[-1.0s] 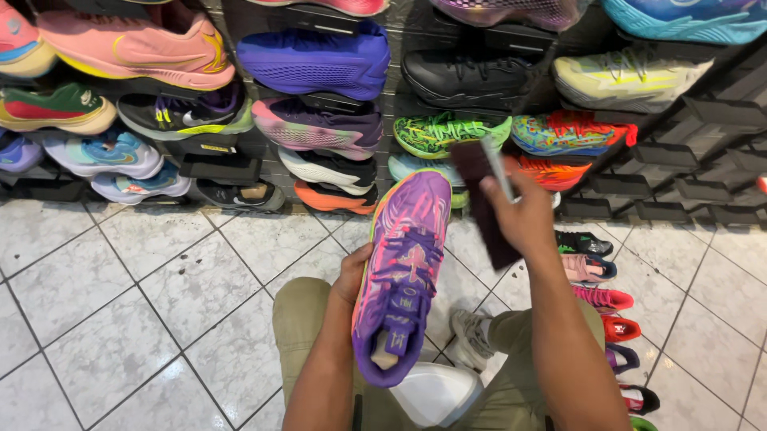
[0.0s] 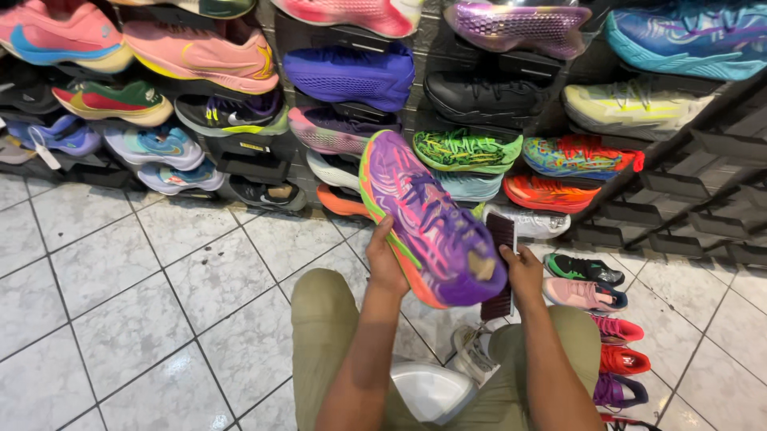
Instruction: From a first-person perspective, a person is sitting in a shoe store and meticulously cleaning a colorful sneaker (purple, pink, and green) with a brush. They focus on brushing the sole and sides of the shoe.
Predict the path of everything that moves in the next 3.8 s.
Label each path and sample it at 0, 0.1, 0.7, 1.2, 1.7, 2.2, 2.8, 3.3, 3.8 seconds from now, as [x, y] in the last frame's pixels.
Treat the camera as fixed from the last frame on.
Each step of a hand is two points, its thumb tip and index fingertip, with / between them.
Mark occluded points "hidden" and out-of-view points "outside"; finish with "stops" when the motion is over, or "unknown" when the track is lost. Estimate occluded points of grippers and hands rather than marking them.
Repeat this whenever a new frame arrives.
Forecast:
purple, pink and green sneaker: [429, 221] [427, 222] [435, 222] [404, 262] [411, 263] [410, 282] [425, 297] [394, 224] [313, 317]
brush with dark bristles: [499, 266] [495, 291] [489, 308] [487, 293] [506, 333] [450, 307] [482, 223] [511, 324] [478, 331]
left hand: [390, 214]/[409, 198] [394, 217]/[408, 198] [379, 231]/[396, 202] [344, 270]/[375, 239] [381, 274]/[400, 248] [410, 305]/[431, 265] [395, 290]/[428, 270] [363, 247]/[379, 209] [362, 299]/[380, 270]
right hand: [496, 238]/[503, 237] [494, 242]/[500, 240] [472, 261]/[486, 257] [465, 258]/[475, 249] [514, 347]/[547, 290] [457, 320]/[481, 270] [496, 237]/[546, 190] [529, 326]/[527, 304] [494, 347]/[511, 315]

